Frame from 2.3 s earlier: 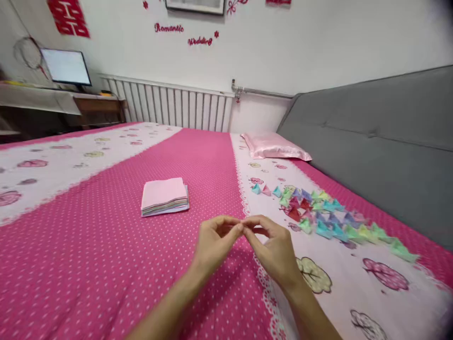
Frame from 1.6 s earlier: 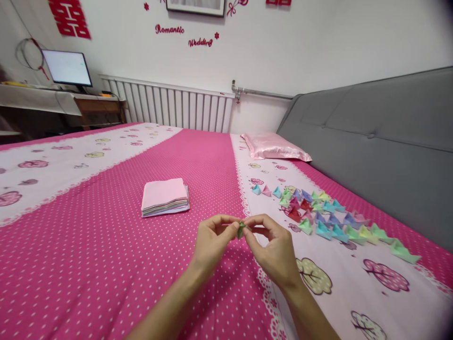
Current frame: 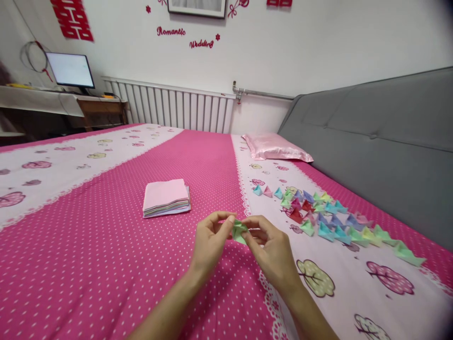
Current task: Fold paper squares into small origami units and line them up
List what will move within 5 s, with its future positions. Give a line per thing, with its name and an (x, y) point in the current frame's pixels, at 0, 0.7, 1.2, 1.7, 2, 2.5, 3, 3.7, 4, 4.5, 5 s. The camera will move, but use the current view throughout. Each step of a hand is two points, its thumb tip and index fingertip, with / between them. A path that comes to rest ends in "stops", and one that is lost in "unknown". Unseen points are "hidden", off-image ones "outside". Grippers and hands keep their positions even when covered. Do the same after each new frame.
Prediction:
green origami boat: (239, 231) (242, 221) (232, 226) (234, 228) (235, 228) (232, 228) (232, 228) (233, 228) (233, 229) (233, 229) (239, 229)
left hand: (235, 217)/(237, 218) (244, 225)/(239, 216) (235, 218)/(236, 216) (237, 221)/(236, 220) (240, 223)/(239, 220) (239, 225)/(236, 222) (238, 223)/(237, 220) (236, 225)/(237, 221) (234, 228)/(235, 222) (238, 224)/(236, 221) (243, 226)/(244, 223)
right hand: (246, 232)/(242, 224) (249, 225)/(245, 220) (241, 233)/(235, 221) (242, 233)/(238, 219) (243, 233)/(238, 223) (241, 233)/(235, 222) (241, 234)/(235, 223) (239, 236)/(232, 224) (237, 238)/(229, 224) (238, 235)/(233, 224) (244, 232)/(236, 230)

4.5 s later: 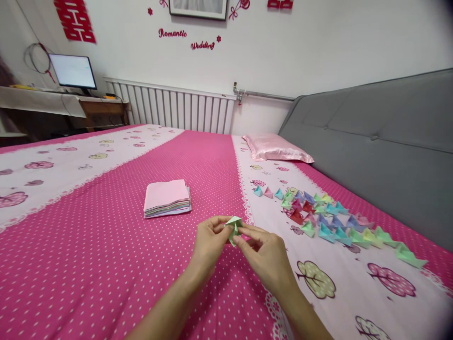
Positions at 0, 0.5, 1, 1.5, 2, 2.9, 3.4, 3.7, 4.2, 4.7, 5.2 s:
green origami boat: (234, 230) (240, 230) (241, 232) (232, 230) (235, 240) (245, 228) (234, 227) (235, 230) (237, 240) stops
left hand: (238, 225)/(237, 221) (243, 226)/(245, 223) (241, 226)/(245, 230) (235, 221)/(236, 224) (239, 233)/(240, 239) (253, 239)/(244, 219) (239, 227)/(238, 222) (235, 232)/(238, 222) (237, 237)/(237, 218) (236, 234)/(235, 220) (237, 230)/(240, 231)
right hand: (238, 236)/(234, 224) (244, 233)/(236, 230) (246, 234)/(237, 237) (243, 232)/(239, 228) (245, 233)/(241, 219) (253, 226)/(258, 223) (245, 232)/(248, 220) (252, 229)/(247, 225) (239, 234)/(238, 230) (241, 231)/(240, 236) (242, 233)/(243, 244)

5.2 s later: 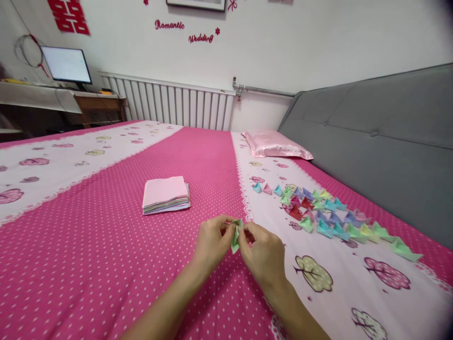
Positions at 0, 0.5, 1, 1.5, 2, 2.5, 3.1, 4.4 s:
green origami boat: (236, 235) (237, 236) (240, 228) (244, 230) (245, 228) (287, 236) (417, 255) (438, 274)
left hand: (235, 225)/(239, 227) (233, 226)/(239, 228) (235, 218)/(234, 215) (222, 213)/(219, 210) (199, 265)/(195, 253) (195, 280)/(190, 259) (197, 279)/(191, 262) (191, 289)/(191, 275)
right hand: (241, 229)/(242, 239) (243, 229)/(242, 236) (247, 227)/(245, 237) (255, 224)/(253, 224) (250, 237)/(247, 237) (299, 255)/(289, 246) (418, 258)/(421, 252) outside/(401, 335)

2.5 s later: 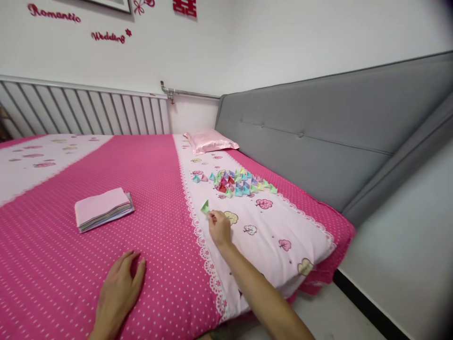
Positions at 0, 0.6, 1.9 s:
green origami boat: (205, 208) (270, 194) (268, 199)
right hand: (212, 216)/(208, 214) (271, 196)/(273, 192) (258, 245)/(263, 234)

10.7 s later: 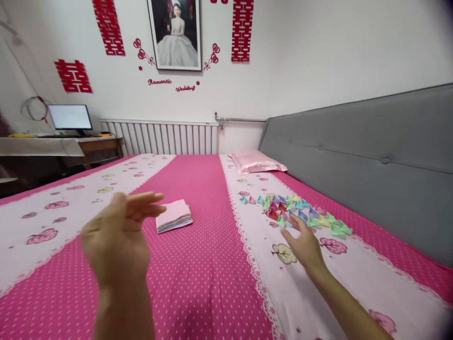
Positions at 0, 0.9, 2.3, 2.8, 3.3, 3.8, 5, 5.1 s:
pink paper square: (173, 211) (173, 211) (179, 211) (222, 224) stops
left hand: (139, 194)/(157, 196) (187, 218)/(176, 214) (187, 212)/(186, 208) (238, 235)/(236, 234) (224, 233)/(221, 221) (223, 230)/(216, 221) (227, 238)/(226, 224) (226, 238)/(225, 224)
right hand: (284, 229)/(290, 216) (226, 212)/(231, 204) (227, 212)/(233, 203) (235, 207)/(238, 200) (216, 226)/(215, 219) (221, 225)/(223, 218) (214, 226)/(213, 220) (215, 226)/(214, 221)

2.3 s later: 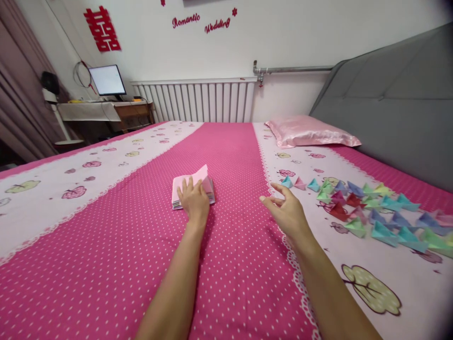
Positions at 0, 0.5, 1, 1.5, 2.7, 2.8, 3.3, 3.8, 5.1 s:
pink paper square: (192, 184) (252, 212) stops
left hand: (204, 186)/(203, 181) (275, 230)/(270, 225) (251, 220)/(248, 202) (251, 216)/(241, 202) (255, 227)/(255, 208) (255, 226)/(254, 207) (251, 218)/(240, 203) (254, 218)/(230, 199) (243, 200)/(238, 188)
right hand: (263, 196)/(272, 183) (276, 189)/(281, 179) (242, 211)/(241, 199) (248, 209)/(251, 199) (239, 210)/(237, 201) (240, 210)/(239, 201) (247, 208)/(249, 199) (260, 203)/(269, 195) (259, 190)/(259, 183)

